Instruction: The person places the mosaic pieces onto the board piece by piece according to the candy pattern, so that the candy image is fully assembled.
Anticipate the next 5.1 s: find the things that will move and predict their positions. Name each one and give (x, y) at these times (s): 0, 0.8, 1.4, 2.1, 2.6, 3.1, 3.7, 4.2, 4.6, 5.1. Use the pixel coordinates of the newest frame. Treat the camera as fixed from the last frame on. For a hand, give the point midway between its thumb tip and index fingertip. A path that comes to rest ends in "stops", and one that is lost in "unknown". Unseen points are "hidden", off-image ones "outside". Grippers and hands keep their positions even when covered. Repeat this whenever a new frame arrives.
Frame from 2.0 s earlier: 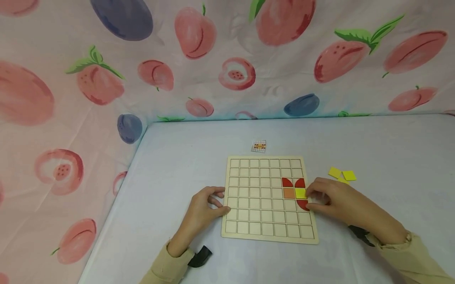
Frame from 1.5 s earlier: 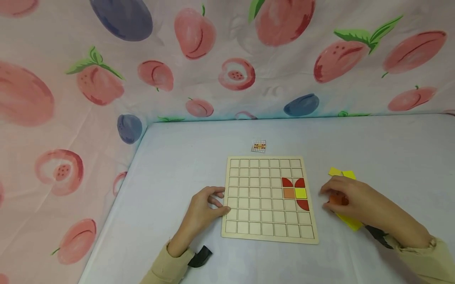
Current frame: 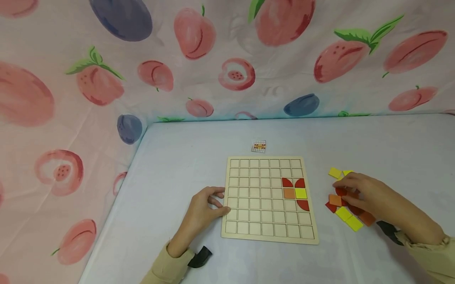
red quarter-circle tile: (341, 191) (340, 192) (336, 190) (317, 195) (305, 196) (295, 203) (292, 205) stops
right hand: (338, 196) (338, 198) (334, 196) (316, 198) (305, 199) (295, 203) (291, 204) (287, 205) (287, 204) (305, 198)

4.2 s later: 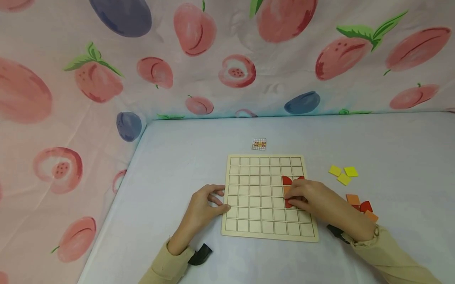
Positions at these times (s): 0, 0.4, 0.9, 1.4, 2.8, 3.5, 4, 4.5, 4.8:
orange square tile: hidden hidden hidden hidden (330, 198) (302, 192) (289, 191) (280, 190) (279, 192)
right hand: (287, 203) (287, 202) (305, 196) (320, 194) (326, 199) (301, 193) (286, 193) (279, 191) (278, 191)

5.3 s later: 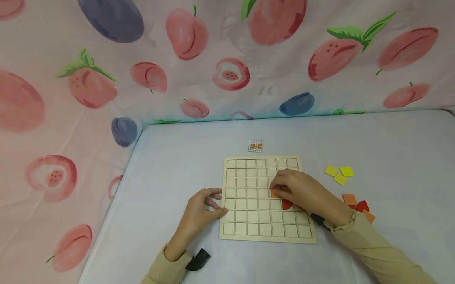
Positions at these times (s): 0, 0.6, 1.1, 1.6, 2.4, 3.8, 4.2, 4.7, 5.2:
yellow square tile: (331, 170) (331, 170) (331, 170) (331, 170) hidden (329, 170) (328, 169) (322, 168) (304, 171)
right hand: (273, 193) (273, 193) (272, 193) (276, 190) (302, 179) (323, 172) (325, 170) (319, 165) (303, 170)

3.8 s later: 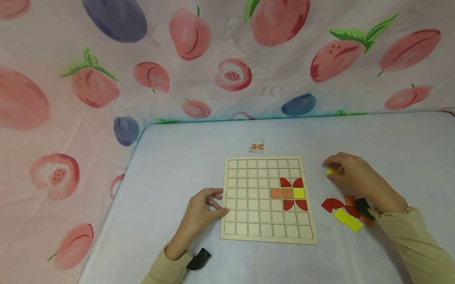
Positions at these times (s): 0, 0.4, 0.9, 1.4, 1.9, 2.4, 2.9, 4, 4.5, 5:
yellow square tile: (331, 171) (329, 169) (324, 169) (306, 172) (292, 175) (279, 180) (275, 183) stops
right hand: (325, 173) (326, 171) (320, 166) (304, 171) (291, 174) (279, 176) (274, 180) (275, 181) (293, 177) (311, 177)

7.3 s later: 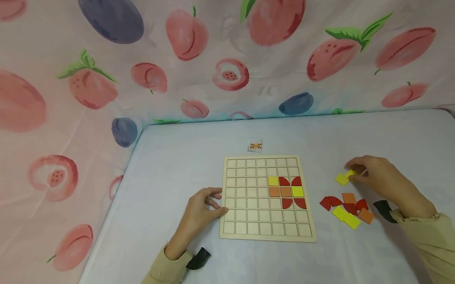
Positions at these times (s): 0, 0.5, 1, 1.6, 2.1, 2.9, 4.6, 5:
yellow square tile: (351, 174) (349, 179) (332, 176) (308, 182) (290, 190) (275, 202) stops
right hand: (348, 175) (344, 177) (330, 178) (308, 182) (290, 190) (275, 200) (297, 194) (309, 195)

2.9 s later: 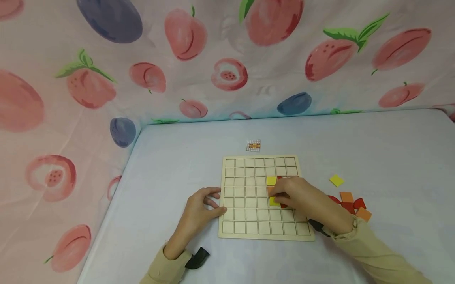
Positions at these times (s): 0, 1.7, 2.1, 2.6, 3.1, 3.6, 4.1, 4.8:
right hand: (273, 200) (295, 194) (307, 194) (316, 199) (319, 205) (319, 204) (329, 206) (332, 188)

